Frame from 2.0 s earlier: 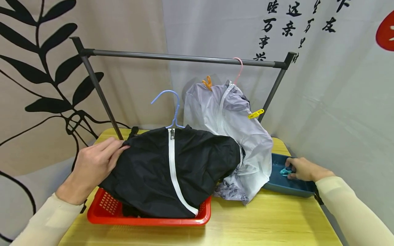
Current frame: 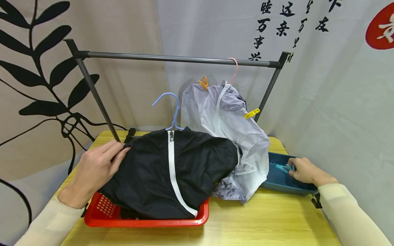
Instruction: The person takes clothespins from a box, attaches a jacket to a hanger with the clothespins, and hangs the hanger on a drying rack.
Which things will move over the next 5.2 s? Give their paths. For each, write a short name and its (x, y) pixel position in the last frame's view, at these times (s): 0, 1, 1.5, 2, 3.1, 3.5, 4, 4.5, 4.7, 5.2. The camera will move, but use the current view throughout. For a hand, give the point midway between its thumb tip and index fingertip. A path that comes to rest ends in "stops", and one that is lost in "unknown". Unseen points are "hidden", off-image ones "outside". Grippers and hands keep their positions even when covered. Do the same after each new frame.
teal clothespin: (289, 168) (292, 155) (291, 150) (286, 153) (268, 166) (256, 167) (237, 169) (224, 169) (221, 169) (211, 167)
right hand: (284, 170) (285, 154) (285, 150) (280, 152) (262, 160) (251, 164) (235, 167) (223, 168) (220, 168) (209, 164)

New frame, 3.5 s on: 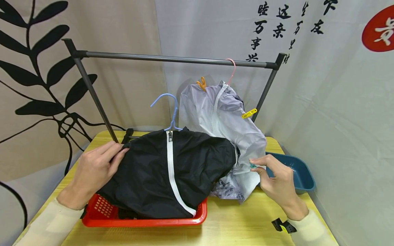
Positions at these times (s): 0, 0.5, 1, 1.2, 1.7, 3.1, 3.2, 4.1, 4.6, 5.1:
blue plastic hanger: (172, 124) (172, 124) (172, 124) (173, 123) (173, 124) (174, 124) (174, 124) (177, 124) (181, 128) (178, 127)
teal clothespin: (254, 166) (235, 169) (222, 168) (219, 168) (209, 166) (174, 149) (170, 147) (130, 142) stops
right hand: (248, 163) (233, 166) (221, 167) (217, 167) (207, 164) (171, 148) (167, 146) (126, 141) (127, 141) (128, 143)

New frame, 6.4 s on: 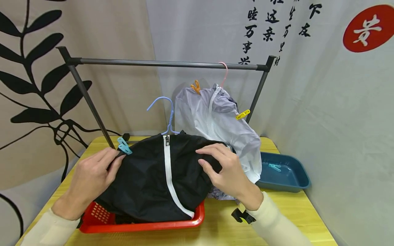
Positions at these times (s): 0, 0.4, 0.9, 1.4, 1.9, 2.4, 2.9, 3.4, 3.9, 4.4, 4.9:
right hand: (195, 157) (220, 150) (250, 141) (263, 138) (264, 148) (269, 160) (272, 166) (271, 168) stops

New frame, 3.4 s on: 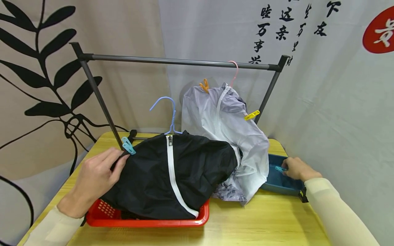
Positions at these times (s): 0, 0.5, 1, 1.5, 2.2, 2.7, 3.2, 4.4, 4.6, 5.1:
teal clothespin: (281, 169) (280, 170) (282, 172) (282, 171) (280, 167) (280, 164) (279, 160) (283, 146) (279, 146) (275, 146)
right hand: (279, 171) (280, 172) (281, 173) (281, 172) (277, 169) (277, 167) (275, 162) (278, 147) (274, 147) (273, 145)

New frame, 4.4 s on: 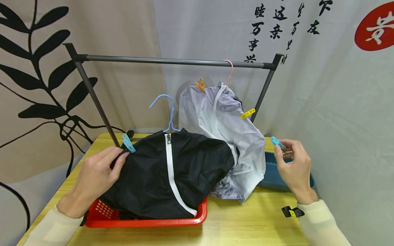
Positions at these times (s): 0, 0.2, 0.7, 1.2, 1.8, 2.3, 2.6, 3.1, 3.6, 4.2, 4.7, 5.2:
teal clothespin: (277, 143) (273, 143) (270, 142) (258, 145) (235, 146) (222, 146) (217, 144) (212, 137) (205, 133) (206, 137) (208, 135) (210, 136)
right hand: (274, 145) (270, 145) (268, 143) (257, 146) (233, 147) (221, 147) (217, 144) (212, 134) (207, 129) (206, 132) (204, 134) (207, 143)

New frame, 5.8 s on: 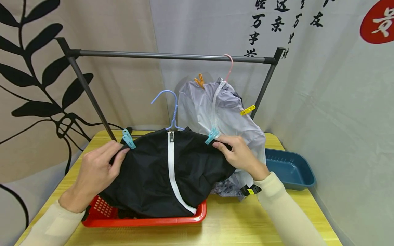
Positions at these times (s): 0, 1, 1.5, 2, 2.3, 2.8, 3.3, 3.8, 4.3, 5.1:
black jacket with white zipper: (168, 171) (170, 168) (171, 164) (172, 160) (173, 160) (174, 160) (171, 160) (170, 158) (170, 159) (179, 157)
blue plastic hanger: (174, 122) (179, 119) (185, 111) (193, 106) (194, 107) (196, 107) (197, 106) (201, 104) (201, 104) (205, 101)
teal clothespin: (129, 139) (134, 130) (142, 117) (152, 110) (153, 111) (157, 110) (157, 107) (161, 105) (161, 104) (166, 102)
teal clothespin: (212, 136) (219, 135) (224, 131) (229, 128) (230, 129) (232, 130) (231, 130) (234, 129) stops
red plastic basket: (145, 205) (145, 205) (145, 205) (145, 205) (145, 205) (145, 198) (134, 196) (129, 195) stops
left hand: (124, 151) (121, 141) (120, 140) (111, 147) (109, 156) (106, 166) (96, 167) (91, 168) (96, 165) (150, 168)
right hand: (209, 146) (216, 144) (221, 142) (226, 139) (226, 139) (227, 141) stops

